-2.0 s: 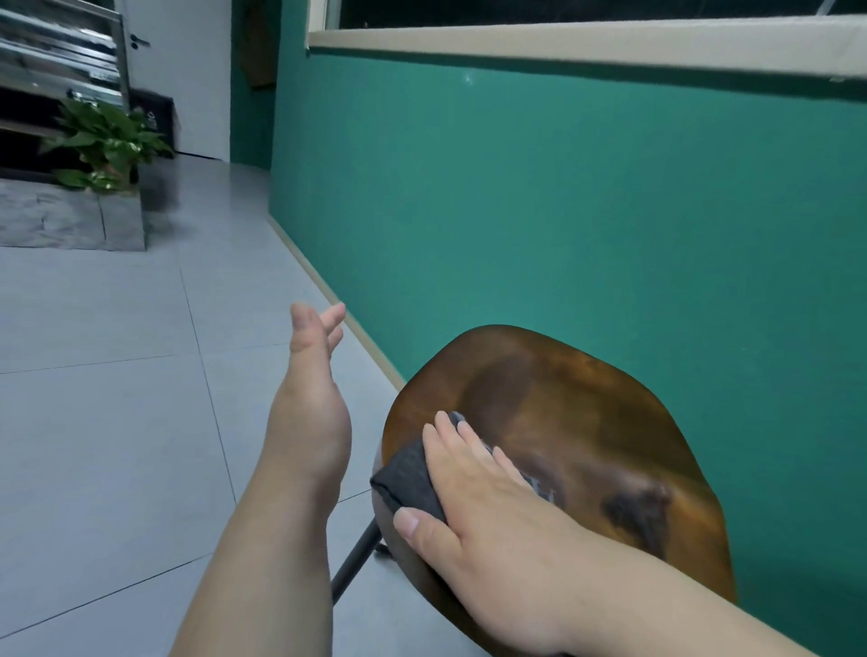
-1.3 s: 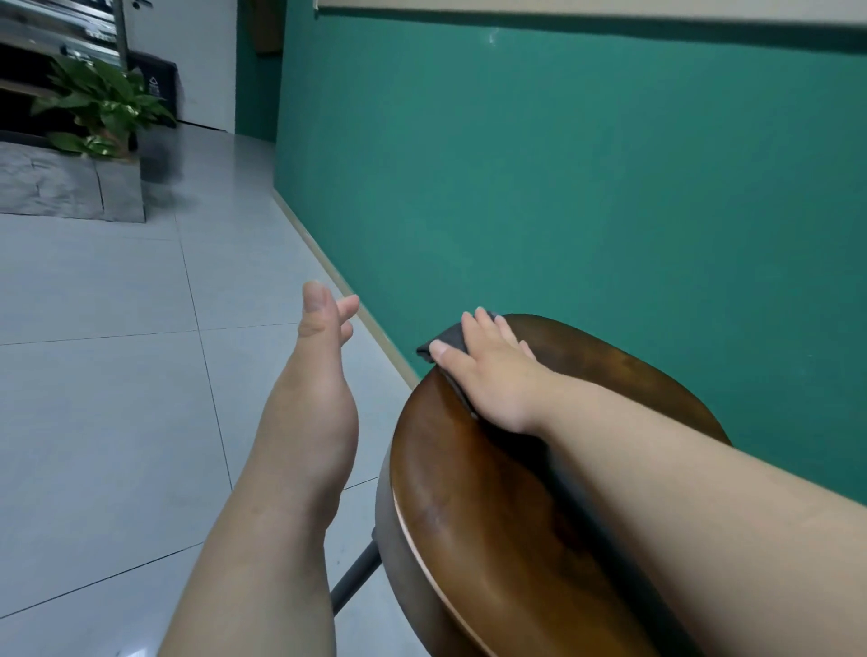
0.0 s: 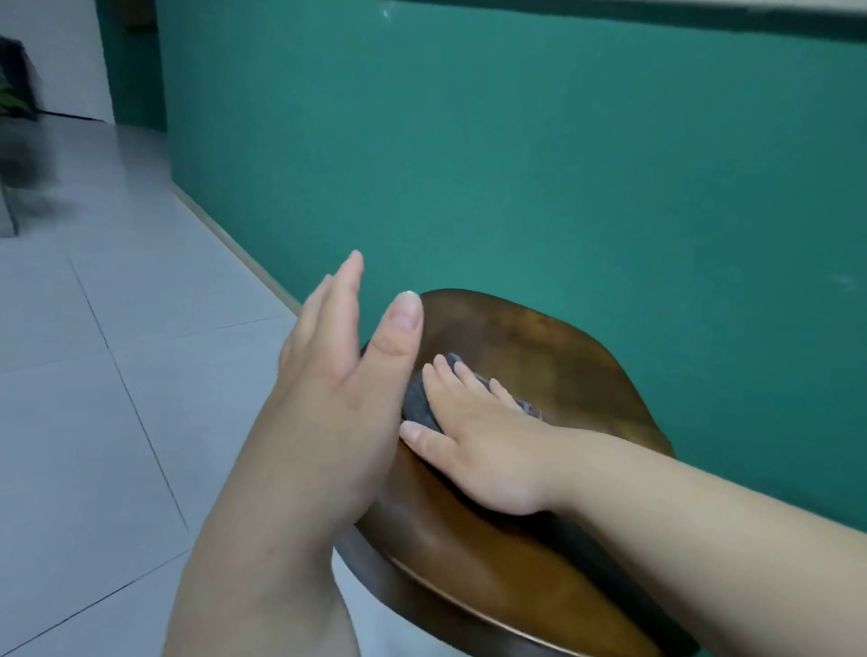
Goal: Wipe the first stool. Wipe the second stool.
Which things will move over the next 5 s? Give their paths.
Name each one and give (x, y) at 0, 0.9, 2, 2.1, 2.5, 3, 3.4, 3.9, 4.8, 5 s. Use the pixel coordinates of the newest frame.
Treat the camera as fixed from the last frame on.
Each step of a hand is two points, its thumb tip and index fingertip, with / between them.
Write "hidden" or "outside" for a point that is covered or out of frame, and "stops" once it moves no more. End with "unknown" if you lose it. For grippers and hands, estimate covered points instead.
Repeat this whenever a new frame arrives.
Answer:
folded dark gray cloth: (440, 397) (610, 641) outside outside outside outside outside outside outside outside
left hand: (402, 280)/(358, 230) outside/(630, 378) outside outside outside outside outside outside outside outside
right hand: (403, 420)/(423, 357) outside/(591, 548) outside outside outside outside outside outside outside outside

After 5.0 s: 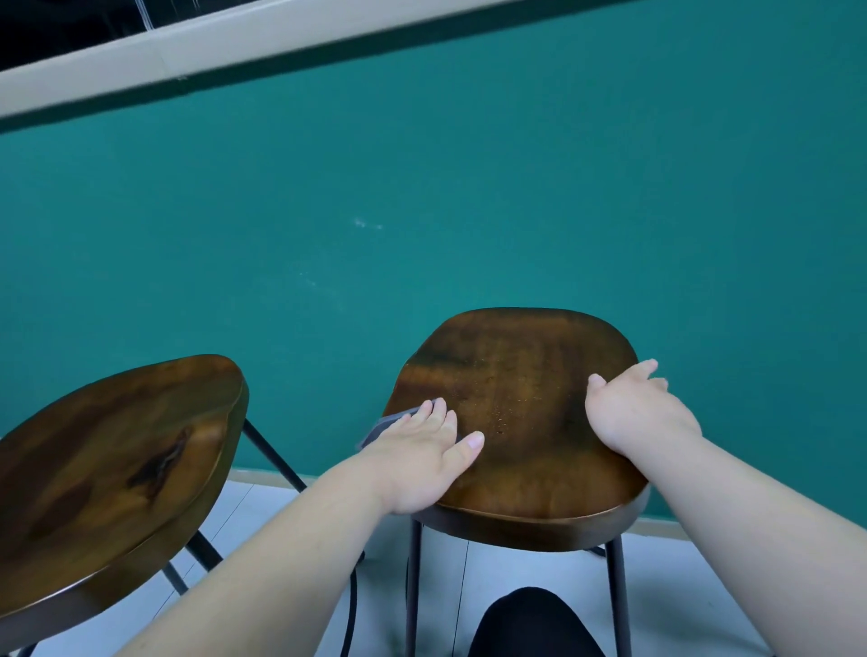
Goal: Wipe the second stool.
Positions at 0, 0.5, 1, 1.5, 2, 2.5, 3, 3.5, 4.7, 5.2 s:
folded dark gray cloth: (393, 428) (430, 388) (448, 372) (426, 401) (435, 387) (463, 343) (467, 334) (440, 371) (414, 447) (434, 373)
left hand: (476, 434)/(457, 405) (456, 397)/(451, 356) (470, 380)/(453, 346) (455, 426)/(443, 379) (452, 394)/(446, 360) (468, 343)/(468, 321) (470, 339)/(470, 313) (453, 380)/(451, 347) (487, 452)/(465, 409) (487, 385)/(473, 352)

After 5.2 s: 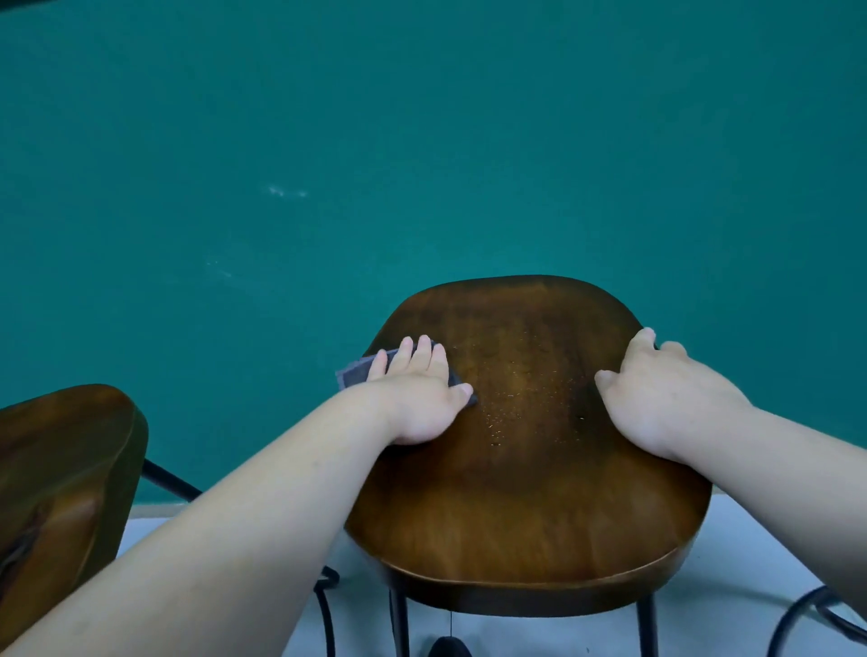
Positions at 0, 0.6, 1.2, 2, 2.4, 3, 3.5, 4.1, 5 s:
folded dark gray cloth: (396, 373) (452, 323) (445, 311) (392, 398) (400, 409) (430, 332) (465, 300) (462, 298) (413, 437)
left hand: (466, 379)/(441, 339) (452, 312)/(437, 282) (453, 312)/(436, 282) (464, 421)/(454, 365) (471, 431)/(464, 372) (470, 342)/(468, 311) (472, 302)/(462, 273) (469, 303)/(459, 276) (508, 481)/(468, 399)
right hand: (611, 362)/(649, 323) (607, 358)/(648, 315) (612, 356)/(649, 312) (616, 362)/(656, 322) (619, 362)/(658, 323) (614, 361)/(648, 320) (608, 377)/(645, 345) (614, 348)/(656, 307) (621, 365)/(658, 323)

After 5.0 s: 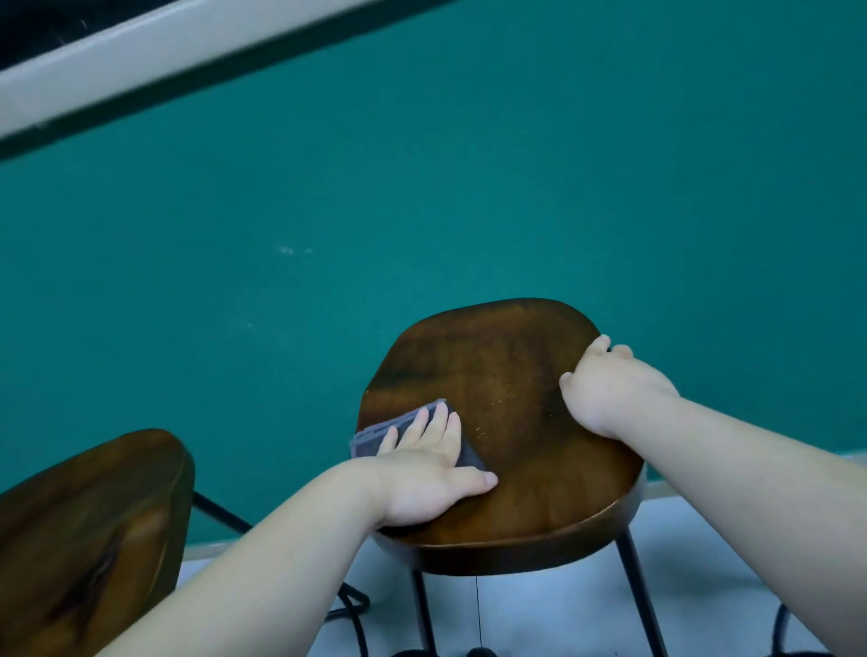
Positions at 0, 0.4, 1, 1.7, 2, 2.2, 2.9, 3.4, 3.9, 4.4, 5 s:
folded dark gray cloth: (413, 442) (432, 505) (450, 471) (446, 375) (447, 352) (447, 335) (471, 316) (452, 345) (455, 420) (471, 507) (485, 505)
left hand: (490, 469)/(458, 408) (558, 525)/(479, 449) (500, 460)/(463, 414) (474, 371)/(457, 344) (474, 349)/(457, 324) (471, 332)/(453, 309) (477, 308)/(462, 308) (479, 344)/(467, 320) (502, 425)/(484, 382) (545, 519)/(512, 447) (553, 504)/(520, 442)
right hand: (580, 367)/(610, 330) (582, 370)/(612, 331) (573, 367)/(604, 329) (569, 369)/(602, 328) (571, 362)/(598, 323) (567, 357)/(596, 320) (568, 376)/(604, 348) (566, 359)/(599, 322) (574, 362)/(606, 327) stops

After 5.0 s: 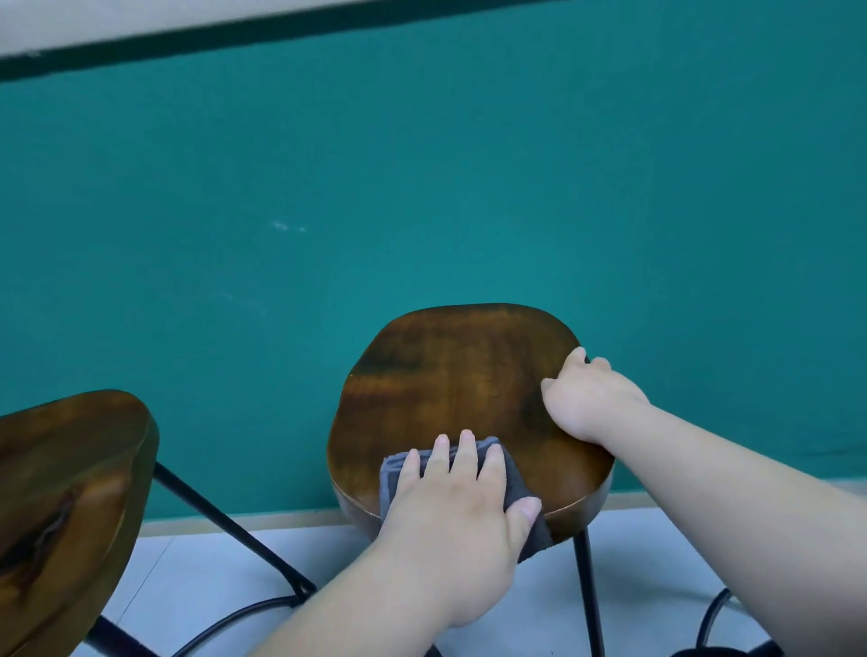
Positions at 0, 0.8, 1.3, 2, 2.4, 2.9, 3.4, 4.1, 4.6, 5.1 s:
folded dark gray cloth: (463, 493) (452, 377) (449, 326) (468, 318) (450, 331) (464, 389) (483, 471) (493, 458) (473, 397) (471, 354)
left hand: (530, 495)/(501, 437) (491, 373)/(471, 344) (475, 320)/(460, 299) (476, 304)/(460, 304) (480, 332)/(467, 307) (509, 396)/(491, 361) (549, 474)/(520, 421) (557, 454)/(524, 410) (524, 401)/(498, 365) (508, 354)/(490, 330)
right hand: (560, 375)/(586, 345) (547, 368)/(577, 337) (545, 364)/(576, 330) (542, 359)/(575, 330) (546, 356)/(578, 335) (565, 365)/(579, 350) (562, 360)/(585, 344) (563, 363)/(580, 351) (588, 365)/(608, 339) (596, 364)/(583, 356)

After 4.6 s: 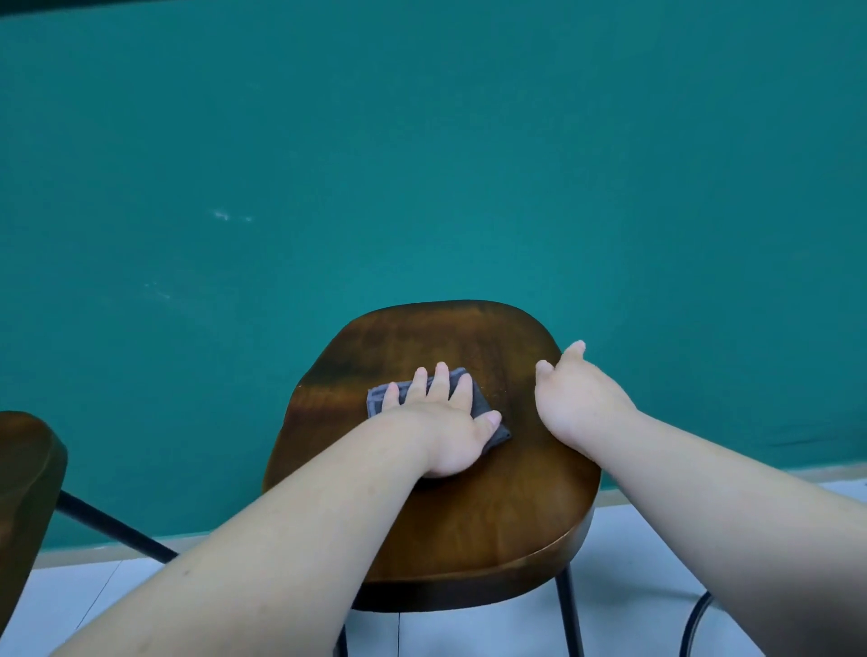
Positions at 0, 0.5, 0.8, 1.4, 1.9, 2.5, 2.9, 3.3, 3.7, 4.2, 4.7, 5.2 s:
folded dark gray cloth: (439, 408) (438, 357) (434, 335) (461, 309) (443, 314) (454, 355) (463, 414) (478, 499) (491, 503) (495, 424) (491, 360) (480, 319)
left hand: (496, 412)/(467, 370) (478, 357)/(459, 330) (470, 334)/(452, 307) (468, 294)/(452, 296) (472, 304)/(456, 292) (496, 361)/(480, 330) (521, 421)/(500, 377) (562, 521)/(532, 439) (591, 513)/(544, 440) (555, 419)/(529, 378) (535, 356)/(512, 330) (515, 314)/(496, 298)
right hand: (565, 369)/(586, 339) (573, 367)/(559, 358) (561, 359)/(553, 354) (555, 349)/(556, 367) (560, 352)/(557, 357) (571, 372)/(552, 355) (566, 363)/(558, 360) (572, 365)/(560, 359) (569, 359)/(561, 359) (548, 335)/(543, 354) (577, 315)/(546, 342) (574, 321)/(548, 343)

